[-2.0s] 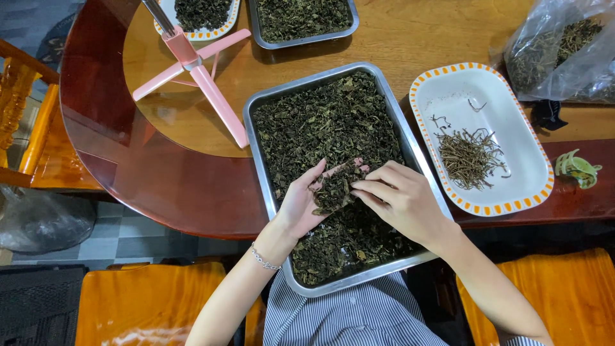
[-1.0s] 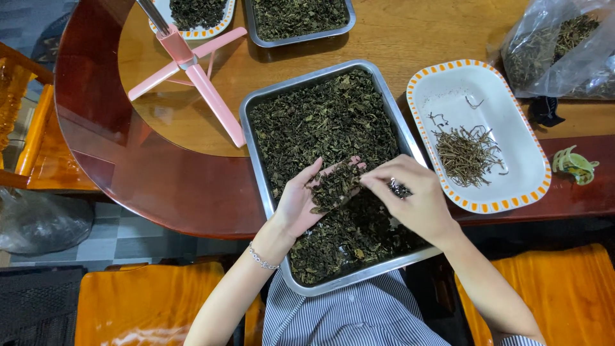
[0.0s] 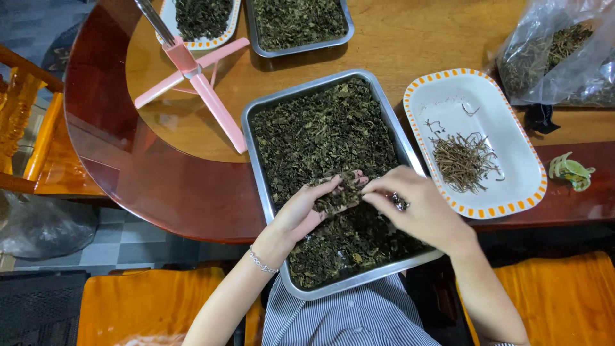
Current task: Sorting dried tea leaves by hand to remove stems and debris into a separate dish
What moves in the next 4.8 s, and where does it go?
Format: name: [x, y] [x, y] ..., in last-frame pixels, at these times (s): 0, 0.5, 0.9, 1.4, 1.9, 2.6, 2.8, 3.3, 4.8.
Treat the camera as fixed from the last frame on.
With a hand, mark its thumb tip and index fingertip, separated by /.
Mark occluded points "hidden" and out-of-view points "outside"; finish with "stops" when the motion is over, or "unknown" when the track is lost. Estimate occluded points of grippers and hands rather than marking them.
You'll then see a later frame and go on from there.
handful of dried tea leaves: hidden hidden hidden hidden [355, 203] [359, 169] [362, 170] [361, 174] [339, 186]
left hand: [346, 175]/[354, 176] [331, 178]/[356, 169] [347, 211]/[333, 155] [354, 235]/[338, 169] [353, 226]/[359, 163] [327, 152]/[332, 136] [333, 155]/[342, 140] [331, 159]/[347, 142] [323, 162]/[353, 145]
right hand: [369, 196]/[365, 190] [351, 196]/[343, 192] [399, 189]/[386, 187] [367, 187]/[373, 163] [353, 167]/[346, 173] [376, 138]/[364, 141] [385, 144]/[371, 142] [387, 150]/[372, 145] [370, 178]/[363, 166]

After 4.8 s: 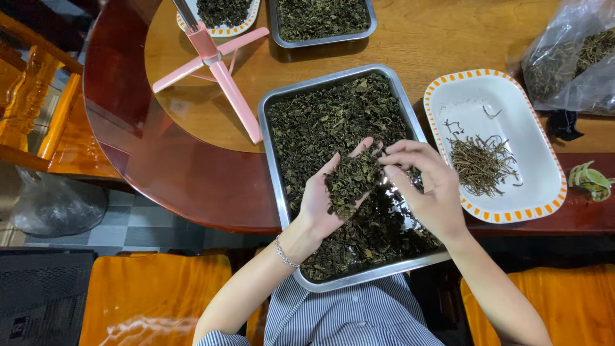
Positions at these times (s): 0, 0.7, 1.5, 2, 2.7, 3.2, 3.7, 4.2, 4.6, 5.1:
handful of dried tea leaves: [353, 180] [350, 180] [350, 180] [350, 181] [351, 183] [352, 192] [357, 201] [357, 193] [352, 185] [348, 196]
left hand: [339, 154]/[369, 139] [334, 151]/[368, 137] [331, 149]/[370, 137] [330, 150]/[370, 139] [329, 153]/[368, 140] [337, 152]/[381, 149] [339, 153]/[391, 169] [345, 155]/[386, 152] [345, 162]/[375, 143] [345, 175]/[378, 151]
right hand: [386, 172]/[381, 160] [378, 184]/[374, 177] [383, 194]/[377, 188] [379, 180]/[374, 174] [356, 208]/[345, 201] [380, 188]/[372, 180] [361, 177]/[365, 175] [398, 160]/[397, 155] [465, 136]/[478, 136] [370, 187]/[365, 182]

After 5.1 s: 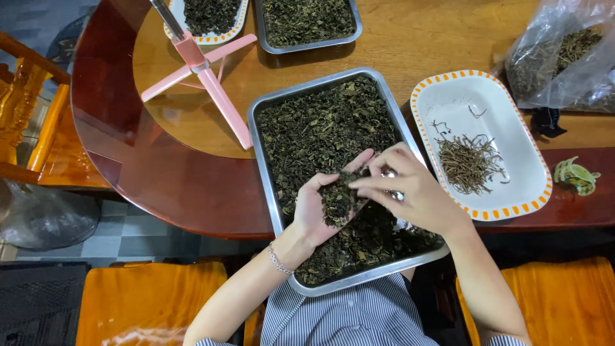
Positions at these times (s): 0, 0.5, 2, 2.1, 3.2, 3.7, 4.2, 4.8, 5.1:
left hand: [336, 179]/[367, 154] [321, 158]/[357, 144] [344, 168]/[363, 153] [350, 169]/[367, 152] [355, 180]/[371, 175] [357, 180]/[378, 176] [353, 173]/[374, 168] [344, 176]/[364, 169] [340, 167]/[364, 154]
right hand: [360, 191]/[355, 186] [351, 208]/[345, 193] [358, 161]/[361, 162] [360, 161]/[361, 163] [364, 171]/[359, 171] [364, 175]/[365, 172] [358, 183]/[366, 181] [358, 173]/[359, 174] [457, 151]/[465, 150]

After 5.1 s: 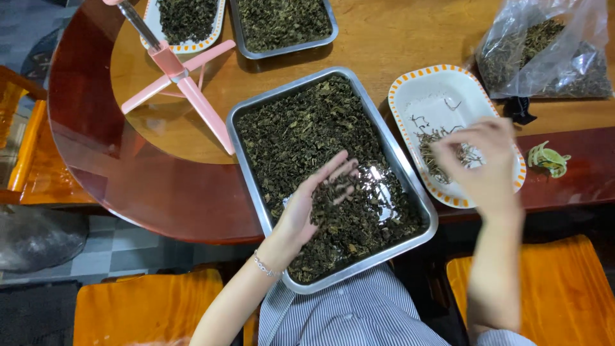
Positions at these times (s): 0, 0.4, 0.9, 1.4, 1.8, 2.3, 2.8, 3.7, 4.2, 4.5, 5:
handful of dried tea leaves: hidden hidden hidden [331, 195] [331, 189] [330, 189] [335, 187] [328, 184] [319, 188] [321, 185] [330, 195]
left hand: [324, 167]/[347, 152] [323, 193]/[327, 158] [332, 237]/[317, 182] [334, 214]/[327, 169] [336, 206]/[316, 171] [324, 195]/[317, 171] [320, 193]/[322, 173] [300, 172]/[318, 152] [300, 176]/[315, 160] [298, 174]/[318, 151] [319, 175]/[340, 161]
right hand: [436, 144]/[443, 143] [437, 172]/[434, 154] [350, 190]/[348, 181] [340, 172]/[331, 171] [343, 166]/[334, 164] [350, 167]/[342, 164] [354, 166]/[345, 162] [360, 166]/[332, 161] [359, 172]/[314, 154] [365, 165]/[325, 158] [344, 183]/[342, 177]

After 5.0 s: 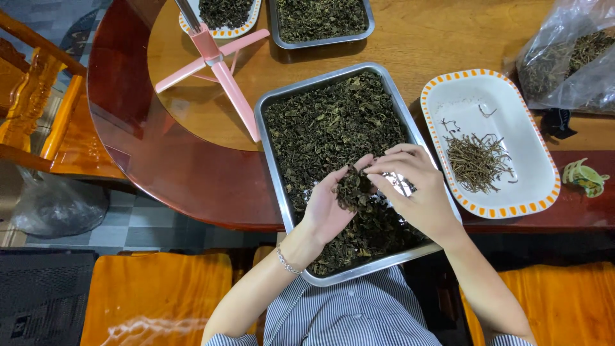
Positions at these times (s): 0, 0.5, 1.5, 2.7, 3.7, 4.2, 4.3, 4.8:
handful of dried tea leaves: [353, 189] [353, 195] [357, 189] [358, 196] [363, 200] [357, 191] stops
left hand: [344, 167]/[366, 156] [347, 168]/[368, 159] [350, 168]/[373, 158] [365, 179]/[378, 168] [367, 178]/[381, 178] [352, 162]/[376, 158] [347, 161]/[376, 155] [339, 162]/[373, 153]
right hand: [371, 177]/[370, 170] [354, 178]/[359, 175] [380, 170]/[382, 168] [376, 173]/[382, 174] [373, 173]/[372, 167] [472, 142]/[473, 134] [488, 140]/[488, 136] [414, 175]/[410, 167]

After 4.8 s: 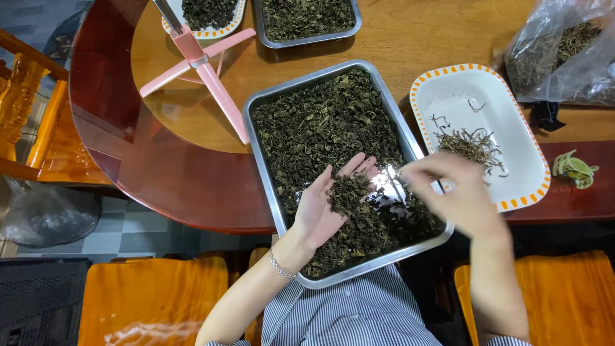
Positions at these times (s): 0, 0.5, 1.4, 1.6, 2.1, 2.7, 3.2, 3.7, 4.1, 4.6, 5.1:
left hand: [330, 165]/[364, 155] [330, 168]/[362, 157] [321, 164]/[368, 163] [314, 164]/[364, 161] [313, 163]/[360, 159] [303, 161]/[353, 151] [302, 163]/[351, 150] [334, 169]/[365, 162] [358, 179]/[374, 169] [362, 180]/[372, 175] [351, 185]/[365, 155]
right hand: [406, 176]/[402, 169] [355, 202]/[349, 192] [365, 179]/[360, 172] [350, 203]/[348, 194] [346, 192]/[344, 183] [352, 195]/[350, 192] [340, 210]/[341, 208] [358, 184]/[362, 182] [370, 171]/[374, 172] [380, 171]/[382, 175] [493, 137]/[492, 163]

